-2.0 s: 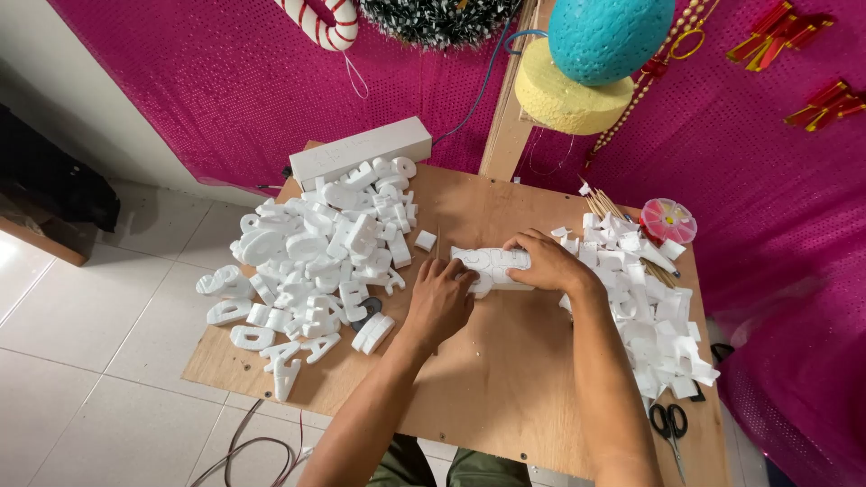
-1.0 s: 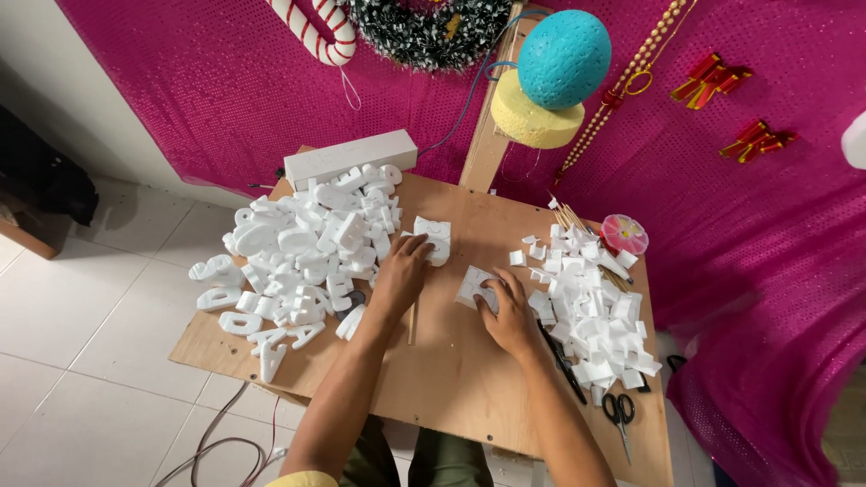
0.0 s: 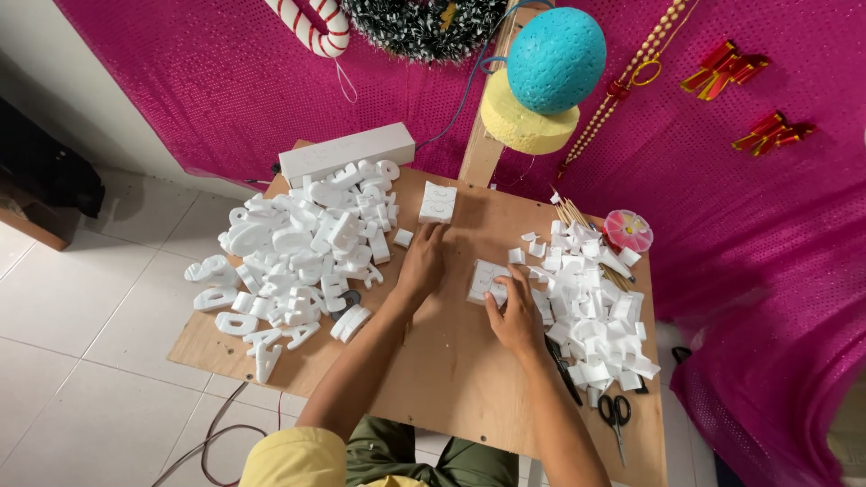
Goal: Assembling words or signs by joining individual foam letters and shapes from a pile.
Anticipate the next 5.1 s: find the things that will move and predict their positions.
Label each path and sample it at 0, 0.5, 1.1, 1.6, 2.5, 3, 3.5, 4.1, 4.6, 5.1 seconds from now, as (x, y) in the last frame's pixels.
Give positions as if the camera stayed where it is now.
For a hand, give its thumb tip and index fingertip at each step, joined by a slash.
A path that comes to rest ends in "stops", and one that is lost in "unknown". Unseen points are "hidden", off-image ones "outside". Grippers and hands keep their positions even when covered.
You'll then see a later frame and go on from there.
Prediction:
white rectangular foam block with traced letters: (489, 283) (487, 254) (483, 232) (480, 226) (460, 227) (454, 229) (450, 231) stops
right hand: (487, 296)/(497, 282) (490, 266)/(494, 253) (488, 239)/(490, 230) (488, 233)/(498, 221) (482, 227)/(477, 222) (476, 234)/(471, 224) (475, 236)/(470, 229) stops

